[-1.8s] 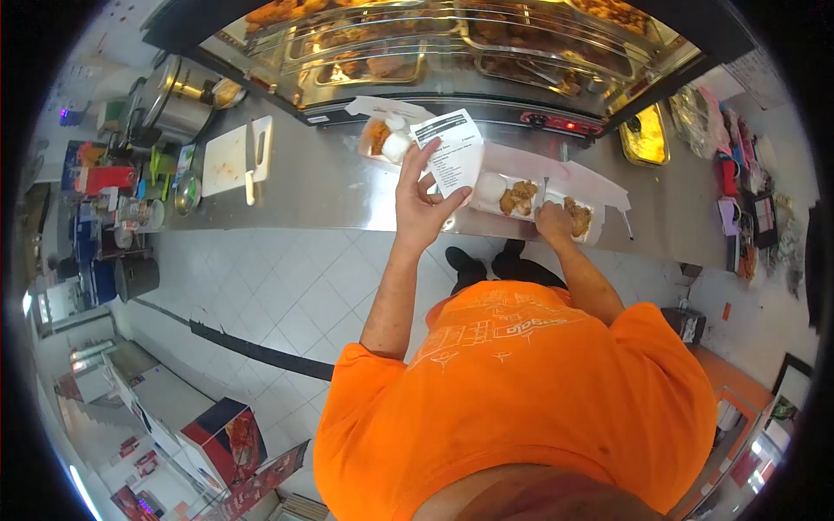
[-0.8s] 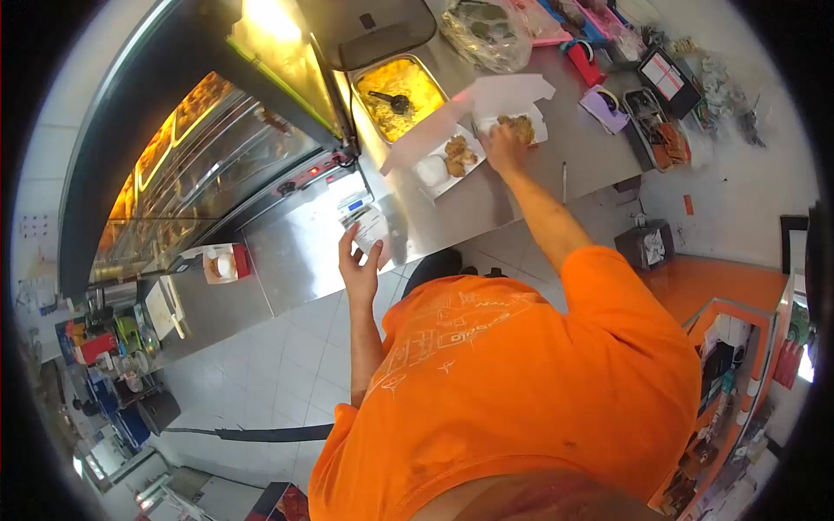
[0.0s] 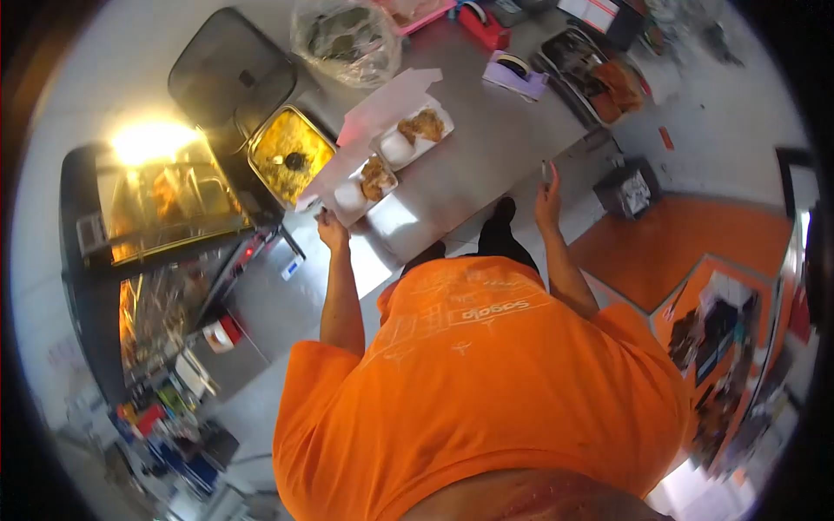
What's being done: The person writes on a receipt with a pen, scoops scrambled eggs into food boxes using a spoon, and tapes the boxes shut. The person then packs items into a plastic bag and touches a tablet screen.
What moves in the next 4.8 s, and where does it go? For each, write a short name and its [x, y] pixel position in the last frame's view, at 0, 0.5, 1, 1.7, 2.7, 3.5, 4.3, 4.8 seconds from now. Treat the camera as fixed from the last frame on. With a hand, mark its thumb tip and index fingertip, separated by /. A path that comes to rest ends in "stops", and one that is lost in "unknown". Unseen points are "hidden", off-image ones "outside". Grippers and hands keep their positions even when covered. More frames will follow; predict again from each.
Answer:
white paper receipt: [322, 212] [486, 150] [460, 160] [460, 163] [468, 160] stops
pen: [545, 175] [545, 147] [512, 156] [487, 153] [491, 166] [467, 160] stops
left hand: [328, 214]/[327, 210] [502, 172]/[488, 149] [475, 179]/[454, 158] [468, 180]/[447, 159] [472, 187]/[455, 154] [463, 183]/[444, 159] [379, 230]/[378, 224] [340, 163]/[347, 154]
right hand: [541, 184]/[541, 173] [542, 144]/[536, 142] [498, 154]/[496, 148] [476, 168]/[488, 164] [480, 168]/[479, 169] [482, 162]/[463, 152] [341, 41]/[339, 32] [359, 160]/[353, 156]

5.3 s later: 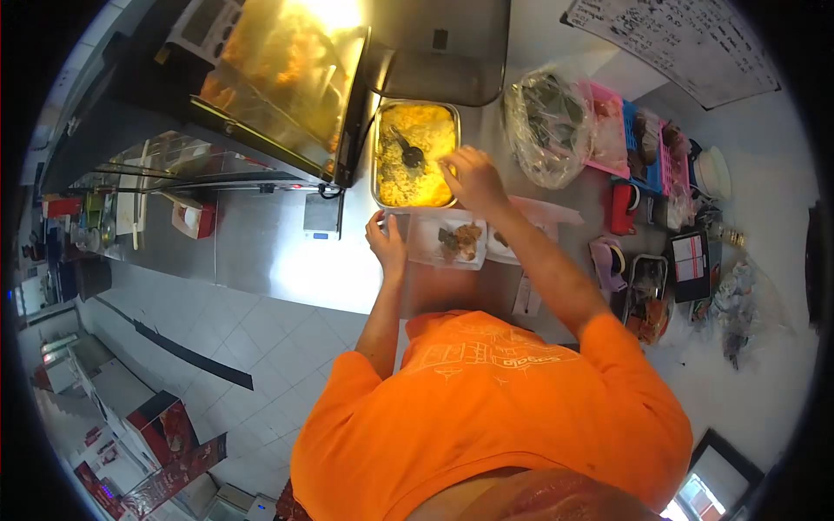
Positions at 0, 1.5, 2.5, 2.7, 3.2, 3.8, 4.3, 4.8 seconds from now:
black serving spoon: [408, 152] [419, 127] [445, 168] [475, 208] [462, 163] [433, 130] [425, 176] [447, 162]
left hand: [393, 218]/[383, 211] [376, 198]/[375, 204] [365, 204]/[379, 203] [366, 208]/[380, 207] [375, 199]/[384, 201] [377, 195]/[381, 201] [379, 197]/[383, 203] [373, 203]/[387, 208]
right hand: [446, 171]/[442, 162] [409, 134]/[416, 135] [456, 160]/[452, 164] [479, 216]/[478, 210] [462, 181]/[458, 171] [419, 136]/[428, 138] [411, 182]/[422, 180] [451, 153]/[448, 160]

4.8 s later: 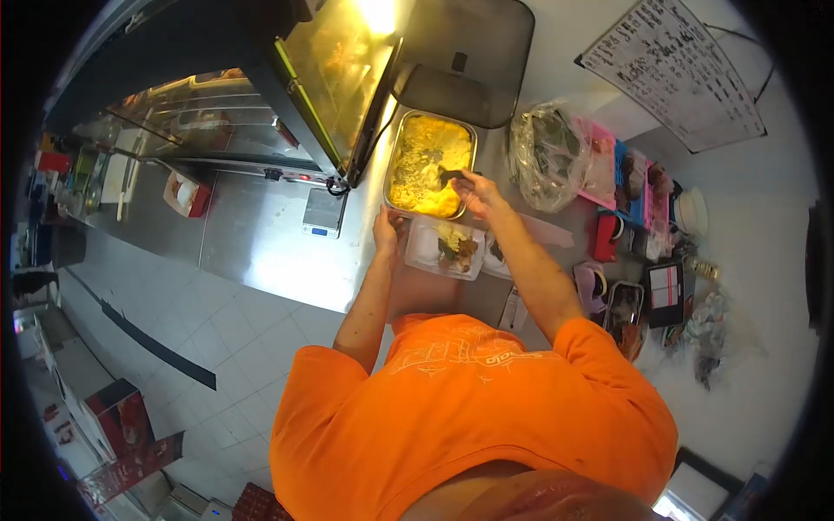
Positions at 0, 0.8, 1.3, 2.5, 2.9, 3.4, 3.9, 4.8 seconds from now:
black serving spoon: [452, 177] [539, 238] [431, 195] [418, 182] stops
clear sauce packets: hidden hidden hidden [662, 213] [678, 218] [666, 209] [623, 258] hidden
left hand: [380, 204]/[393, 212] [379, 228]/[385, 230] [385, 249]/[387, 250] [456, 328]/[447, 335] [453, 333]/[445, 340] [450, 342]/[444, 349] [431, 344]/[427, 347] [433, 319]/[431, 316]
right hand: [464, 167]/[459, 173] [544, 264]/[544, 256] [460, 208]/[454, 192] [668, 195]/[668, 200] [685, 205]/[679, 209] [672, 190]/[666, 200] [639, 259]/[635, 258] [530, 289]/[525, 246]

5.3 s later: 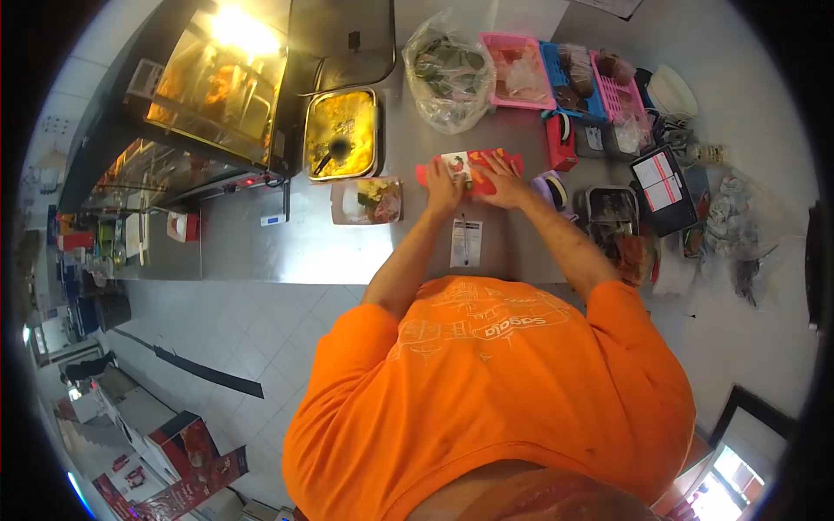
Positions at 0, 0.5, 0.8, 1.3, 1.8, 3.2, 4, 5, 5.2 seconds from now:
purple tape dispenser: [553, 193] [553, 193] [553, 193] [553, 193] [553, 193] [549, 194] [527, 151] stops
left hand: [459, 176]/[440, 159] [449, 170]/[444, 169] [439, 166]/[439, 170] [442, 184]/[436, 178] [441, 183]/[436, 177] [474, 212]/[484, 186] [473, 211]/[485, 182] [480, 194]/[470, 163] [479, 194]/[467, 161]
right hand: [485, 188]/[476, 158] [504, 164]/[507, 165] [508, 164]/[504, 166] [503, 173]/[502, 172] [501, 171]/[501, 166] [557, 206]/[568, 190] [541, 157]/[538, 158] [488, 178]/[495, 181] [478, 166]/[491, 160]

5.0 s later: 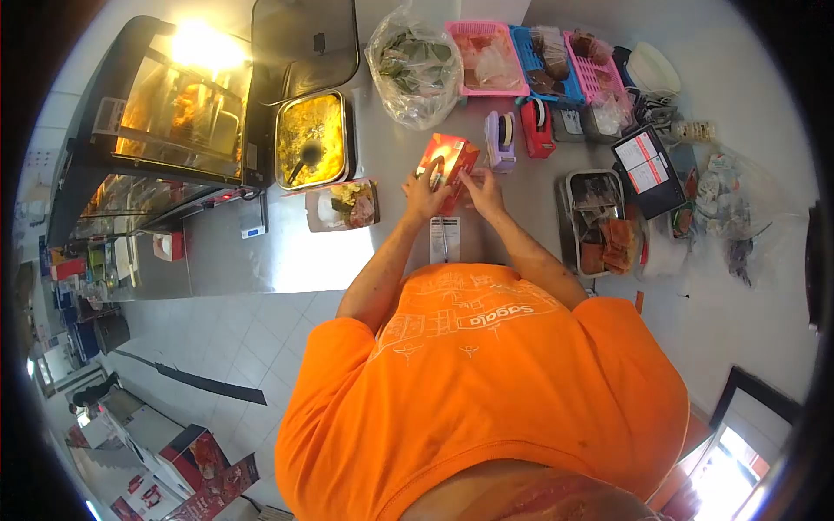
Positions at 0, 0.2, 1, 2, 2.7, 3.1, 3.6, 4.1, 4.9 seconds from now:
red cardboard food box: [343, 206] [343, 206] [347, 227] [347, 241] [359, 243] [367, 239] [374, 240] stops
left hand: [453, 192]/[440, 160] [451, 192]/[437, 158] [340, 238]/[325, 232] [339, 268]/[339, 229] [363, 268]/[368, 240] [372, 268]/[376, 238] [377, 270]/[379, 239] [389, 263]/[387, 240] [388, 265]/[380, 236]
right hand: [460, 174]/[468, 175] [450, 161]/[464, 154] [368, 215]/[371, 200] [373, 240]/[356, 219] [398, 250]/[382, 241] [396, 245]/[393, 228] [398, 245]/[390, 227] [410, 239]/[403, 232] [466, 176]/[476, 166]

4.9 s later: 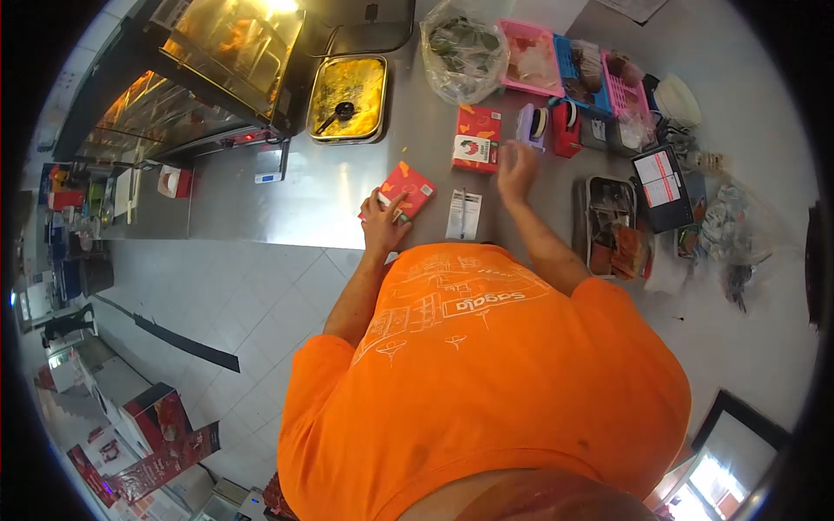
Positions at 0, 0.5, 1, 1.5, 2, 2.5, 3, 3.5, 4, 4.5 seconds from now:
white paper receipt: [463, 215] [463, 215] [463, 215] [463, 215] [463, 215] [424, 181] [485, 136] stops
red cardboard food box: [401, 194] [418, 179] [472, 132] [490, 125] [482, 132] stops
left hand: [407, 226]/[406, 194] [425, 212]/[419, 177] [473, 168]/[475, 133] [500, 135]/[481, 114] [449, 200]/[445, 186] [413, 175]/[411, 173] [478, 126]/[474, 114] [487, 148]/[474, 116] [488, 152]/[477, 115] [486, 150]/[487, 106]
right hand: [502, 150]/[512, 142] [534, 161]/[534, 160] [478, 158]/[480, 166] [502, 129]/[510, 117] [554, 137]/[556, 136] [541, 168]/[541, 170] [537, 165]/[534, 166] [510, 128]/[507, 136] [500, 137]/[515, 142] [541, 149]/[541, 150]

